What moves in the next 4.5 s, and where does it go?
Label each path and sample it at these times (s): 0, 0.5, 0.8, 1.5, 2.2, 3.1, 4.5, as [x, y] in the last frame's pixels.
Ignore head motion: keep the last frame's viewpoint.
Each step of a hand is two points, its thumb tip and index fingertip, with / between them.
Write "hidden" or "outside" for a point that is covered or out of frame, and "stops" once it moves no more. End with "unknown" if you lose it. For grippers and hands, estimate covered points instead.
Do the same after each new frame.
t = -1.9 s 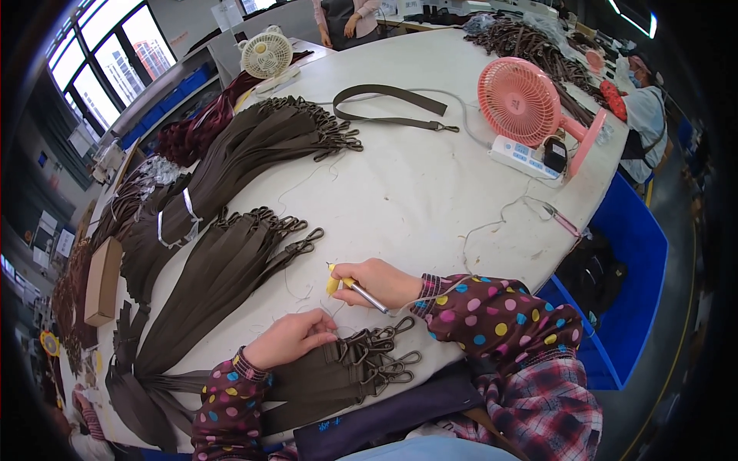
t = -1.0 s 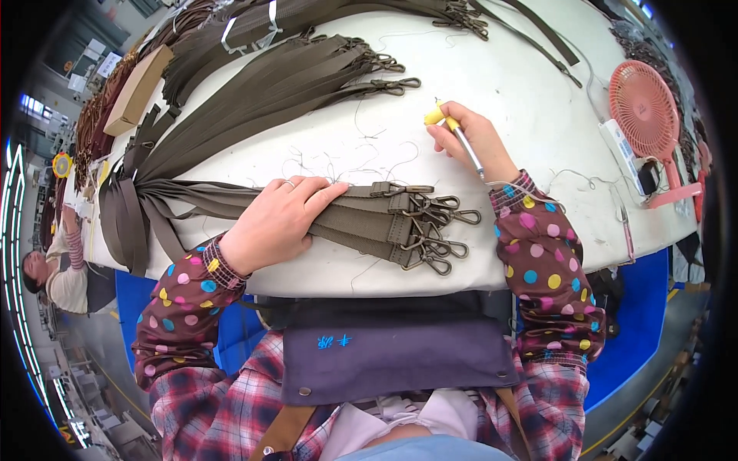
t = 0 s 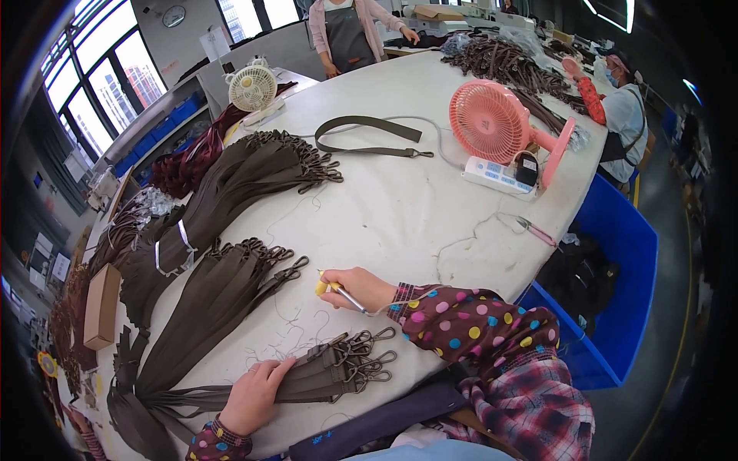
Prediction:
yellow and silver soldering iron: [347, 296] [351, 284] [351, 283] [370, 263] [347, 276] [365, 258] [367, 259]
small bunch of olive straps with hooks: [283, 383] [263, 399] [255, 394] [149, 416] stops
olive strap with metal hook: hidden [317, 362] [322, 363] [278, 385] [287, 387] [72, 400] [92, 402]
left hand: [274, 387]/[292, 361] [257, 399]/[263, 375] [247, 400]/[250, 369] [120, 413]/[97, 414] [262, 403]/[250, 392] [99, 409]/[86, 410] [120, 407]/[117, 410]
right hand: [323, 297]/[324, 292] [325, 286]/[324, 280] [324, 283]/[325, 278] [343, 263]/[344, 261] [325, 275]/[326, 270] [336, 260]/[336, 257] [339, 264]/[341, 264]

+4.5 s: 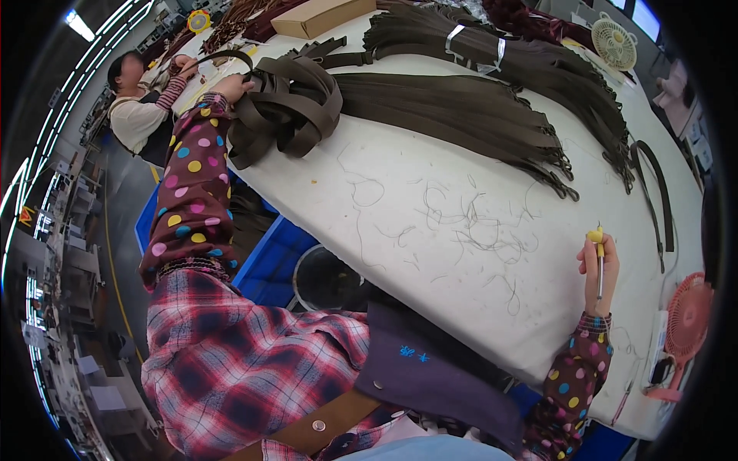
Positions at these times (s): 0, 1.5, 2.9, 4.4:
yellow and silver soldering iron: [601, 265] [602, 270] [592, 280] [593, 257]
large fanned bunch of olive straps with hooks: [450, 112] [450, 112] [489, 161] [507, 162]
clump of loose thread scraps: [473, 227] [493, 250] hidden hidden
left hand: [254, 81]/[245, 81] [502, 287]/[529, 261] [505, 147]/[500, 131] [532, 222]/[532, 206]
right hand: [588, 239]/[586, 239] [592, 238]/[592, 234] [580, 252]/[586, 251] [573, 238]/[585, 227]

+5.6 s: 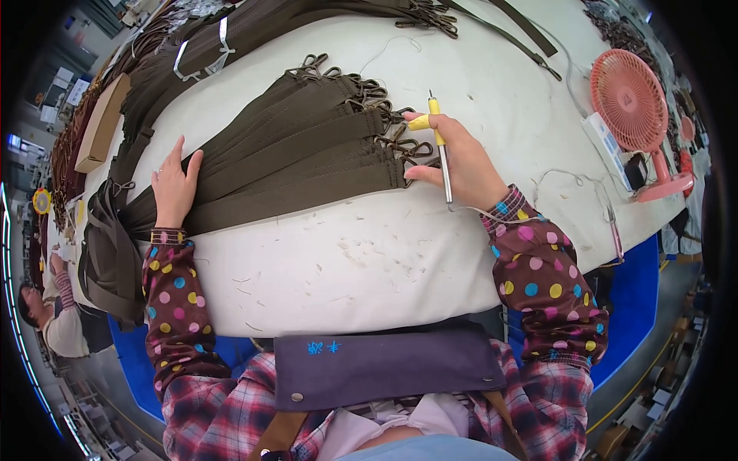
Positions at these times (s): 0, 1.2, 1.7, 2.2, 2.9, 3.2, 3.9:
yellow and silver soldering iron: [442, 150] [434, 146] [454, 195] [448, 145] [466, 168] [452, 171] [441, 179]
large fanned bunch of olive straps with hooks: [283, 156] [257, 150] stops
olive strap with metal hook: hidden [258, 189] [269, 215] [268, 218] [265, 220] [249, 209] [252, 212]
left hand: [202, 152]/[184, 135] [362, 167]/[373, 132] [362, 229]/[362, 191] [374, 221]/[377, 187] [365, 216]/[366, 201] [341, 151]/[342, 156] [374, 197]/[378, 186]
right hand: [412, 169]/[418, 126] [415, 149]/[417, 126] [429, 196]/[431, 180] [405, 151]/[396, 146] [413, 161]/[414, 157] [414, 153]/[405, 137] [408, 171]/[404, 146]

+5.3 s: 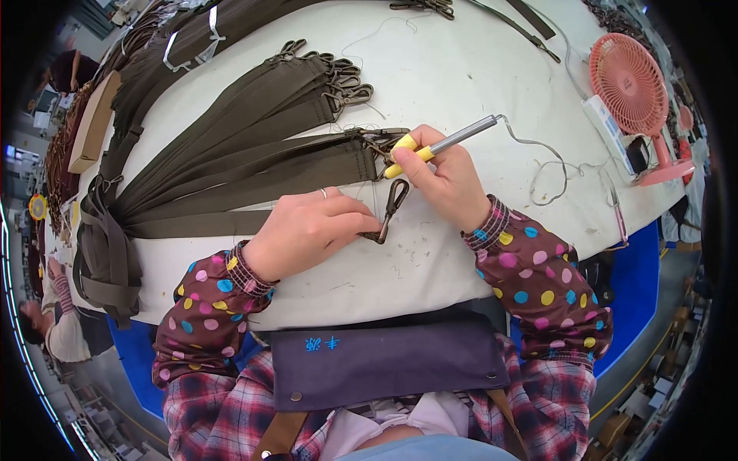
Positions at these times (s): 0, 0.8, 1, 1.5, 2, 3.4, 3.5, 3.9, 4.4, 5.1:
yellow and silver soldering iron: [444, 144] [423, 155] [421, 155] [426, 153] [418, 158] [445, 183] [452, 200] [431, 184] [437, 172] [432, 144]
olive strap with metal hook: [251, 222] [253, 219] [253, 220] [247, 233] [246, 233] [278, 220] [265, 223] [272, 207] [257, 202] [252, 202]
left hand: [353, 230]/[371, 226] [355, 241]/[368, 240] [354, 245]/[368, 243] [350, 257]/[371, 253] [354, 262]/[369, 257] [347, 146]/[342, 99] [327, 184]/[326, 145] [304, 223]/[303, 197] [368, 198]/[363, 181] [363, 185]/[354, 179]
right hand: [393, 154]/[396, 163] [382, 170]/[396, 173] [381, 170]/[395, 175] [383, 168]/[400, 171] [375, 176]/[388, 178] [420, 194]/[419, 164] [426, 211]/[425, 183] [414, 190]/[410, 173] [410, 161]/[409, 148] [380, 165]/[408, 164]

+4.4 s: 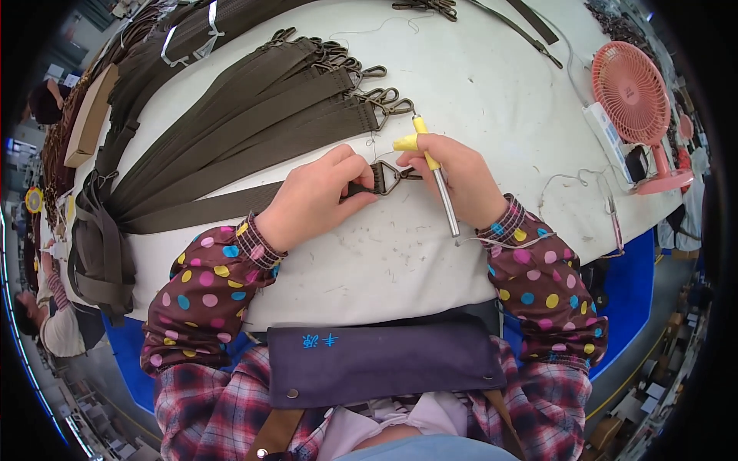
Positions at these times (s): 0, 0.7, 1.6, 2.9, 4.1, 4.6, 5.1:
yellow and silver soldering iron: [437, 175] [433, 146] [430, 148] [428, 155] [434, 140] stops
olive strap with metal hook: [254, 201] [249, 201] [249, 201] [283, 203] [317, 198] [325, 196] [327, 197]
left hand: [366, 199]/[362, 182] [361, 186]/[353, 180] [362, 185]/[353, 178] [370, 186]/[366, 172] [367, 163]/[357, 154] [357, 171]/[350, 158] [357, 173]/[348, 165]
right hand: [410, 163]/[409, 150] [379, 166]/[408, 166] [380, 169]/[406, 165] [378, 173]/[404, 165] [383, 152]/[408, 148] stops

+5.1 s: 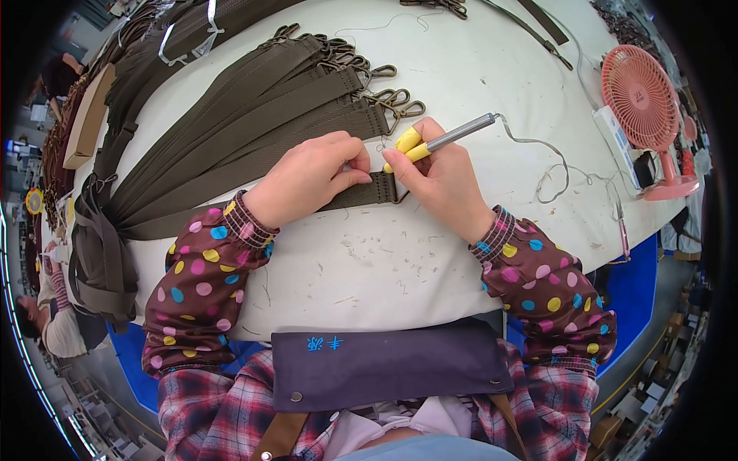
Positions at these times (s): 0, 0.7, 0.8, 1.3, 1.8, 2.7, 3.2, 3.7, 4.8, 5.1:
yellow and silver soldering iron: [439, 142] [437, 143] [437, 143] [435, 142] [476, 144] [467, 153] [444, 161] [439, 159] [445, 155] [447, 154]
olive strap with metal hook: [332, 199] [334, 197] [334, 197] [338, 198] [235, 208] [252, 204] [248, 204] [249, 202] [339, 197] [337, 196]
left hand: [364, 176]/[354, 169] [364, 168]/[354, 159] [365, 167]/[355, 159] [365, 169]/[357, 161] [359, 199]/[341, 170] [373, 195]/[370, 185] [365, 189]/[352, 184] [365, 189]/[353, 182] [377, 182]/[376, 174] [375, 176]/[370, 169]
right hand: [386, 154]/[412, 151] [384, 156]/[410, 153] [386, 156]/[412, 152] [384, 156]/[410, 151] [412, 144]/[430, 144] [410, 159]/[427, 158] [390, 175]/[413, 167] [391, 174]/[409, 167] unknown

